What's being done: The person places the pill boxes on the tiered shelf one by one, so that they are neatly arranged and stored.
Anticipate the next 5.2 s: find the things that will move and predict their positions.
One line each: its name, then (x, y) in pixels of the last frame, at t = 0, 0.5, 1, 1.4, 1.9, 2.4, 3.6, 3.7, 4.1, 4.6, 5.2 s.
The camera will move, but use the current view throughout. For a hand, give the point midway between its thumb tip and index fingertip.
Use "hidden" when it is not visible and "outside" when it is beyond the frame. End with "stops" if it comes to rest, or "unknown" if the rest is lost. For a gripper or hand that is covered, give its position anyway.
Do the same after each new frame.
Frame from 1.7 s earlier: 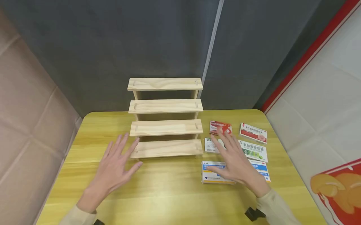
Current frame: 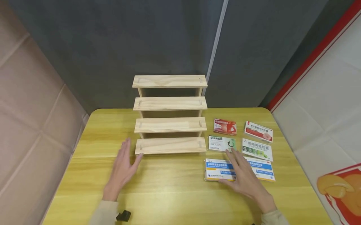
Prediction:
blue and white pill box: (221, 170) (221, 170) (221, 170) (220, 170) (220, 170) (219, 168) (224, 154) (224, 152) (224, 144) (220, 136) (212, 125)
right hand: (223, 167) (223, 171) (223, 172) (227, 172) (227, 174) (228, 174) (234, 162) (235, 161) (233, 152) (230, 144) (222, 132)

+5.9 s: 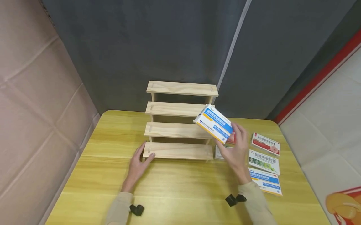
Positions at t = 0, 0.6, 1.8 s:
blue and white pill box: (214, 124) (208, 116) (195, 100)
right hand: (224, 131) (217, 122) (205, 105)

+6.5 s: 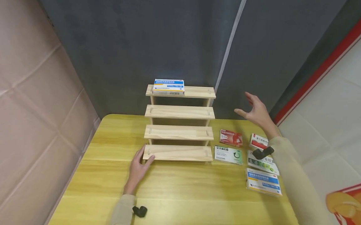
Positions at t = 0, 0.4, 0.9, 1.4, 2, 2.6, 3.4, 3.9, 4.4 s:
right hand: (242, 102) (248, 107) (254, 117) (258, 127) (260, 139) (261, 155) (265, 176) (267, 183) (267, 189)

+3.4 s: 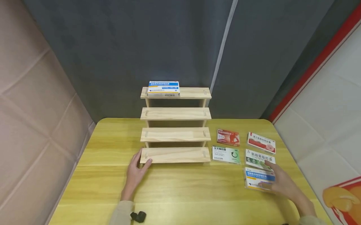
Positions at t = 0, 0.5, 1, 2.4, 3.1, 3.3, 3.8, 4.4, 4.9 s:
blue and white pill box: (261, 179) (261, 179) (260, 183) (257, 168) (257, 154) (255, 150) (252, 139) (246, 122) (237, 111)
right hand: (263, 175) (265, 182) (266, 187) (266, 174) (266, 160) (264, 156) (262, 144) (256, 128) (248, 115)

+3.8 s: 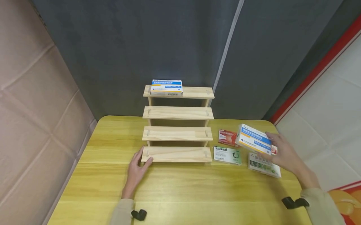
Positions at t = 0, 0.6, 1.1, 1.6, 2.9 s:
blue and white pill box: (254, 140) (249, 123) (241, 112) (230, 101) (205, 86)
right hand: (264, 145) (259, 129) (251, 116) (240, 105) (213, 87)

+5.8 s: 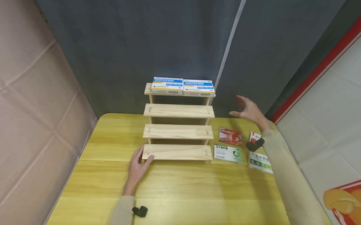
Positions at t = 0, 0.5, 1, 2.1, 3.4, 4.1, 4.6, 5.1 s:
white and green pill box with ring logo: (228, 154) (228, 154) (228, 154) (228, 154) (228, 154) (232, 149) (237, 140) (239, 133)
right hand: (234, 105) (234, 114) (235, 124) (233, 148) (236, 155) (242, 153) (247, 147) (249, 141)

